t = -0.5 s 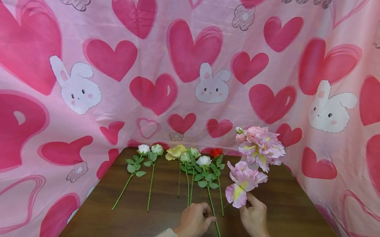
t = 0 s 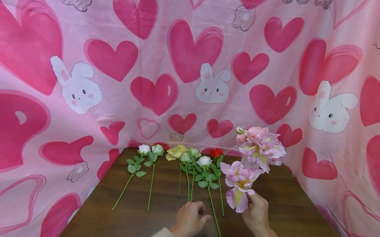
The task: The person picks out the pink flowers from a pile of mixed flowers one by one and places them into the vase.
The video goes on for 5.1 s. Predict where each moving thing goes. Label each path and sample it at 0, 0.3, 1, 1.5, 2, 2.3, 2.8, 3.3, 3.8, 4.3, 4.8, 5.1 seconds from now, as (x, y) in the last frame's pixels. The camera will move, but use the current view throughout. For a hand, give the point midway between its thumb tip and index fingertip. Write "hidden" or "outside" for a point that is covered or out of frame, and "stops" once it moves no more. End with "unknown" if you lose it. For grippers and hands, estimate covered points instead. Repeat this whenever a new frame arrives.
pink iris flower with yellow streaks: (240, 184) (237, 182) (238, 175) (237, 168) (248, 153) (261, 146) (267, 145) (264, 146) (262, 146) (253, 151) stops
right hand: (241, 196) (240, 192) (244, 181) (241, 173) (252, 159) (262, 150) (266, 148) unknown

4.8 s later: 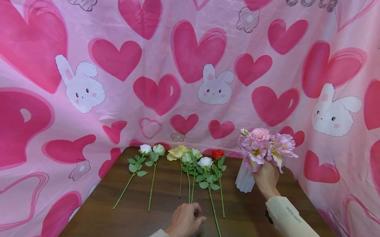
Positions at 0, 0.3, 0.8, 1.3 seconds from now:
left hand: (204, 220) (202, 220) (199, 217) (194, 213)
right hand: (257, 160) (258, 162) (258, 171) (250, 176)

